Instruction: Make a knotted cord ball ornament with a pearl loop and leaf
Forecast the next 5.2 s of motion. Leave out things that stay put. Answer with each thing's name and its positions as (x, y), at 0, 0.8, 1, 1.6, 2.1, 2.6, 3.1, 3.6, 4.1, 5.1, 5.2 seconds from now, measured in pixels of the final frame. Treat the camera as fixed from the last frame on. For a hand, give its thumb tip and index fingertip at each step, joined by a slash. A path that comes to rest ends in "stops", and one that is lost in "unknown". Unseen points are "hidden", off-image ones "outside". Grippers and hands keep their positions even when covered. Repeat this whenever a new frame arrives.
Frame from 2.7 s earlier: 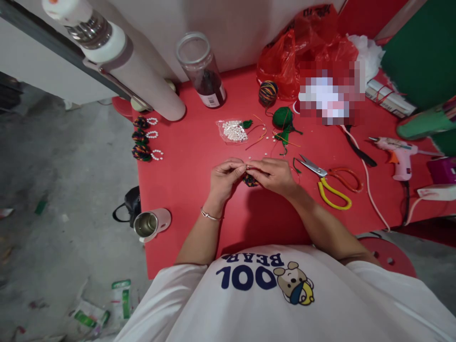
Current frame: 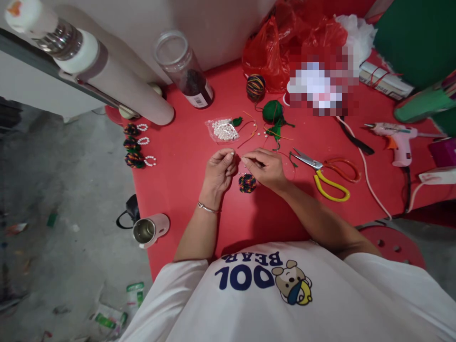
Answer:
left hand: (235, 155)/(233, 154) (235, 151)/(233, 154) (237, 152)/(234, 154) (243, 157)/(239, 162) (246, 157)/(243, 162) (247, 167)/(248, 165) (232, 156)/(231, 154) (236, 158)/(233, 155) (238, 159)/(234, 155) (244, 159)/(238, 158) (243, 159)/(238, 160)

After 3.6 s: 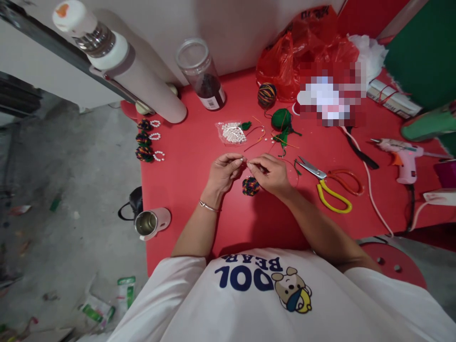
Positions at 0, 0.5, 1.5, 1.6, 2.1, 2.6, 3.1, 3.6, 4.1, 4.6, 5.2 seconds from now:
thin red cord with pearls: (248, 162) (249, 163) (249, 162) (249, 163) (254, 161) (255, 166) (256, 167) (250, 169) stops
left hand: (243, 161)/(240, 157) (244, 162)/(241, 157) (250, 162)/(244, 161) (250, 162)/(244, 163) (253, 163)/(251, 167) (249, 169)/(251, 168) (249, 173)/(252, 176) (247, 167)/(242, 164) (248, 169)/(244, 166) stops
right hand: (249, 164)/(247, 167) (249, 164)/(247, 167) (248, 163)/(246, 164) (249, 163)/(246, 163) (255, 165)/(249, 157) (253, 164)/(253, 166) (253, 162)/(255, 164) (251, 167)/(250, 171) (250, 169)/(249, 174) stops

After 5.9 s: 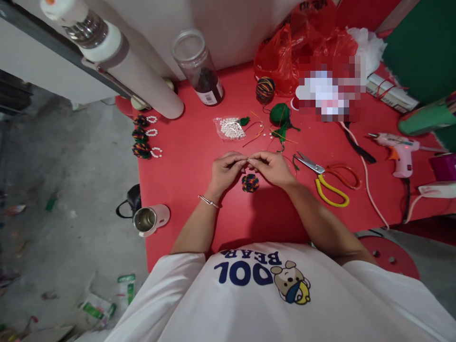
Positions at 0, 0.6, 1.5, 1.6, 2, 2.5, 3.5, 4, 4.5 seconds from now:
thin red cord with pearls: (248, 161) (249, 162) (268, 159) (267, 159) (267, 159) (262, 148) (262, 152) (263, 154) (266, 159)
left hand: (247, 160)/(249, 161) (244, 159)/(245, 162) (260, 155)/(263, 154) (262, 153)/(265, 151) (260, 143)/(257, 144) (258, 143)/(255, 141) (263, 151)/(259, 147) (266, 152)/(260, 150) (267, 152)/(261, 152)
right hand: (248, 161)/(246, 163) (249, 162)/(247, 162) (270, 140)/(271, 144) (269, 140)/(270, 144) (265, 143)/(264, 148) (263, 146)/(259, 149) (261, 149)/(257, 152) (264, 151)/(261, 154) (267, 150)/(262, 154)

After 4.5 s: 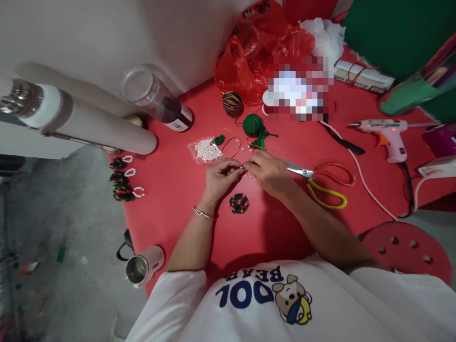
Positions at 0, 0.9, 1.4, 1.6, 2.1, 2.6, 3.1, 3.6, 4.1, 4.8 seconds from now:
thin red cord with pearls: (249, 175) (249, 175) (247, 173) (250, 175) (243, 172) (237, 166) (233, 168) (231, 165) (226, 167) (226, 165)
left hand: (247, 169)/(242, 169) (245, 169)/(244, 162) (235, 161)/(234, 154) (236, 160)/(235, 160) (232, 157)/(231, 161) (228, 155)/(231, 159) (228, 160)/(231, 164) (222, 160)/(227, 161) (222, 161)/(224, 158) (224, 161)/(227, 157)
right hand: (247, 165)/(244, 169) (246, 168)/(242, 167) (251, 171)/(249, 171) (267, 189)/(265, 187) (236, 161)/(238, 163) (229, 156)/(230, 158) (229, 162)/(227, 163) (229, 157)/(230, 156) stops

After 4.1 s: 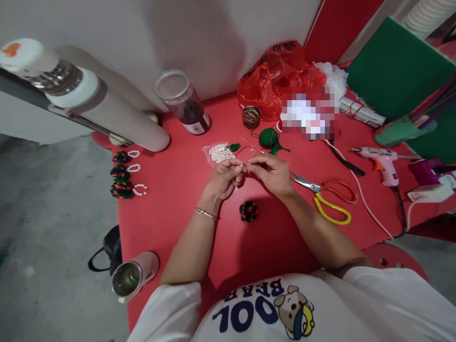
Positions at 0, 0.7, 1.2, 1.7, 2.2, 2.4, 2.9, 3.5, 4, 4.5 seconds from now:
right hand: (246, 164)/(247, 164) (245, 164)/(246, 165) (244, 165)/(244, 166) (245, 166)/(244, 169) (244, 170)/(245, 175) (245, 170)/(246, 175) (245, 172)/(245, 175) stops

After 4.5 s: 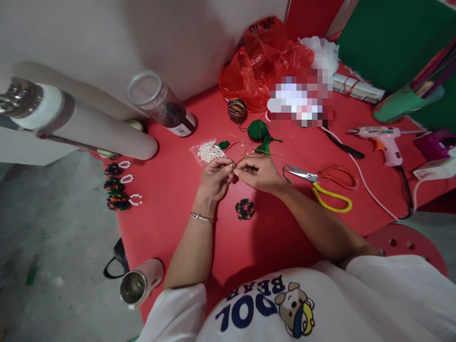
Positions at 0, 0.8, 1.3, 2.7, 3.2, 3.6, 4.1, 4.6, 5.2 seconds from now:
thin red cord with pearls: (235, 172) (236, 170) (236, 169) (255, 171) (252, 167) (249, 165) (240, 163) stops
left hand: (233, 167)/(228, 162) (235, 168)/(230, 163) (236, 167)/(230, 170) (241, 161)/(244, 163) (246, 155)/(248, 156) (242, 157)/(240, 156) (240, 158)/(233, 157) stops
right hand: (235, 172)/(237, 177) (234, 169)/(237, 176) (236, 169)/(238, 175) (250, 147)/(254, 151) (250, 161)/(248, 162) (246, 158)/(246, 162) (242, 163)/(242, 167) stops

